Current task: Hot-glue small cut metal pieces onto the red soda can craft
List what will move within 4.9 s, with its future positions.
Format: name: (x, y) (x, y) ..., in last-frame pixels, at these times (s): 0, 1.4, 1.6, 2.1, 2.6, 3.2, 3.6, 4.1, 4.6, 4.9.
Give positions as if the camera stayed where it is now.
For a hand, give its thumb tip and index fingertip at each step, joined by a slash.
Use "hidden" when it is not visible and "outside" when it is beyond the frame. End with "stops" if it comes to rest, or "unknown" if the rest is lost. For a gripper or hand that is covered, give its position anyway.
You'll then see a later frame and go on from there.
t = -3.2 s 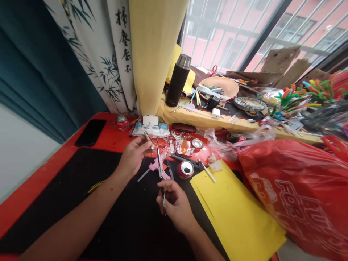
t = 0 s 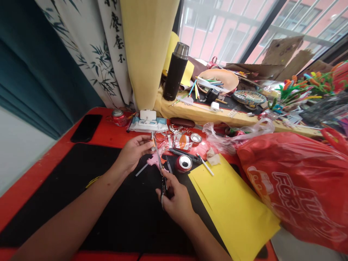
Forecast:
metal scissors: (162, 175) (163, 174) (163, 174) (165, 175) (165, 175) (166, 174) (166, 174) (169, 170) (160, 179) (146, 190)
small rolled metal piece: (153, 141) (157, 145) (157, 145) (160, 149) (160, 149) (162, 151) (161, 151) (162, 152) (156, 143) (156, 144)
left hand: (157, 143)/(152, 139) (162, 150)/(156, 144) (162, 150)/(156, 144) (164, 153)/(158, 148) (164, 153)/(158, 148) (165, 156)/(159, 151) (164, 156)/(159, 151) (166, 155)/(161, 151) (160, 146)/(156, 142) (158, 147)/(156, 142)
right hand: (158, 192)/(158, 172) (160, 191)/(159, 169) (159, 190)/(159, 169) (159, 191)/(161, 168) (159, 190)/(161, 167) (161, 188)/(163, 167) (162, 187)/(162, 166) (163, 182)/(167, 164) (151, 191)/(157, 168) (131, 202)/(139, 174)

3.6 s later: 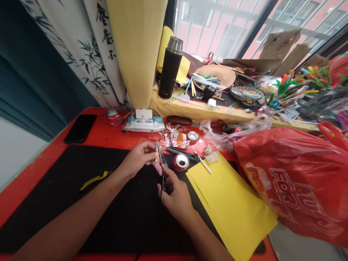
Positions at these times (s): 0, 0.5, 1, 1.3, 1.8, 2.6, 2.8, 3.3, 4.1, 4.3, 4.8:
metal scissors: (163, 173) (167, 169) (157, 178) (142, 191) (135, 196) (138, 197) (132, 203) (131, 201) stops
small rolled metal piece: (157, 151) (158, 151) (151, 143) (151, 143) (158, 156) (151, 146) (152, 145) (154, 145) (159, 153) (162, 157) (164, 162)
left hand: (160, 155)/(155, 151) (162, 155)/(157, 150) (154, 146)/(151, 141) (152, 147)/(150, 142) (161, 162)/(159, 153) (154, 148)/(153, 143) (155, 147)/(155, 142) (158, 149)/(156, 144) (166, 157)/(162, 153) (169, 161)/(165, 158) (173, 168)/(169, 162)
right hand: (159, 187)/(159, 166) (160, 182)/(164, 163) (148, 191)/(153, 167) (127, 203)/(135, 175) (122, 187)/(131, 186) (125, 208)/(128, 185) (123, 218)/(126, 188) (120, 228)/(127, 204) (163, 170)/(161, 168) (168, 168)/(165, 166) (173, 168)/(171, 176)

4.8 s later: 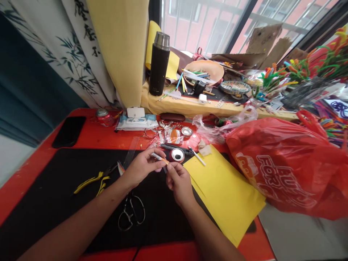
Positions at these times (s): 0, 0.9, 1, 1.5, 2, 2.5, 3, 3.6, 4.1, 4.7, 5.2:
small rolled metal piece: (159, 158) (155, 152) (155, 152) (155, 152) (163, 158) (164, 159) (159, 157) (152, 169) (148, 171) (145, 173) (142, 173)
red soda can craft: (176, 156) (176, 156) (176, 156) (176, 156) (177, 156) (178, 156) (176, 162) (176, 170) (156, 180) (149, 180) (146, 181)
left hand: (168, 163)/(164, 158) (163, 155)/(159, 152) (163, 155)/(159, 152) (163, 154)/(160, 152) (169, 161)/(166, 160) (172, 163)/(167, 161) (167, 161)/(163, 159) (160, 173)/(158, 169) (153, 178)/(150, 174) (148, 177)/(148, 174) (143, 177)/(144, 175)
right hand: (168, 163)/(167, 171) (178, 160)/(173, 164) (181, 159)/(176, 163) (185, 161)/(187, 158) (176, 163)/(183, 153) (176, 162)/(181, 153) (180, 161)/(176, 160) (184, 169)/(178, 169) (161, 179)/(160, 173) (152, 179)/(153, 171) (158, 171)/(157, 161)

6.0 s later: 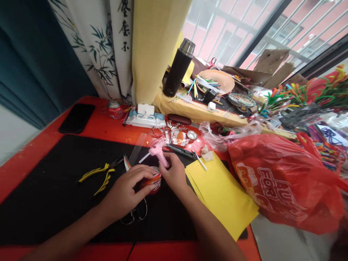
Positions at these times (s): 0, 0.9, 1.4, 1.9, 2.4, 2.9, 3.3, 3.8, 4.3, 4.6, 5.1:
small rolled metal piece: hidden (146, 159) (155, 170) (157, 161) (161, 157) (163, 153) (164, 157) (163, 155) stops
red soda can craft: (152, 181) (163, 163) stops
pink hot glue gun: (159, 152) (192, 167) (187, 166) (189, 158) (193, 160) (196, 161) stops
left hand: (152, 182)/(155, 181) (151, 162)/(149, 159) (159, 173)/(156, 172) (161, 164)/(157, 165) (165, 162)/(160, 159) (171, 161)/(164, 156) (169, 163)/(162, 160) (169, 162)/(162, 160) (170, 163)/(163, 161) (170, 163)/(164, 160) (167, 161)/(160, 162)
right hand: (160, 163)/(161, 155) (180, 168)/(178, 180) (171, 165)/(173, 175) (172, 158)/(173, 165) (173, 159)/(174, 167) (174, 159)/(174, 169) (173, 160)/(173, 169) (174, 160)/(174, 168) (173, 160)/(173, 170) stops

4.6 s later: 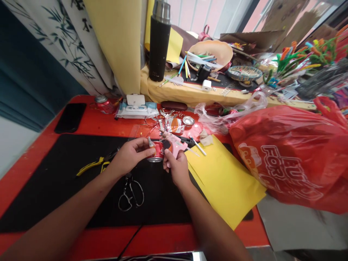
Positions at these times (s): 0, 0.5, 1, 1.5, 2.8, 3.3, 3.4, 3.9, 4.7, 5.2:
pink hot glue gun: (176, 144) (176, 144) (176, 145) (174, 143) (176, 145) (173, 144) (172, 144) (171, 145) (173, 148) (181, 156)
right hand: (163, 147)/(167, 157) (165, 148)/(166, 159) (164, 147)/(164, 157) (161, 146)/(163, 153) (163, 147)/(163, 157) (160, 147)/(162, 155) (160, 147)/(162, 155) (158, 149)/(161, 156) (160, 152)/(162, 156) (173, 157)/(169, 175)

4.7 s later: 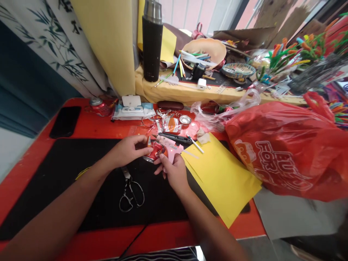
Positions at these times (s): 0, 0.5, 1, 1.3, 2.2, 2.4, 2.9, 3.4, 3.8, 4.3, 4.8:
small rolled metal piece: (150, 143) (148, 142) (151, 143) (148, 142) (152, 144) (154, 145) (156, 145) (155, 144) (153, 143) stops
pink hot glue gun: (171, 148) (179, 155) (183, 156) stops
left hand: (154, 149)/(147, 151) (154, 150)/(147, 150) (157, 150)/(149, 150) (154, 149)/(148, 147) (158, 152)/(153, 149) (159, 152)/(155, 149) (160, 152)/(153, 152) (159, 151)/(152, 150) stops
right hand: (158, 153)/(160, 156) (171, 157)/(168, 174) (174, 159)/(172, 172) stops

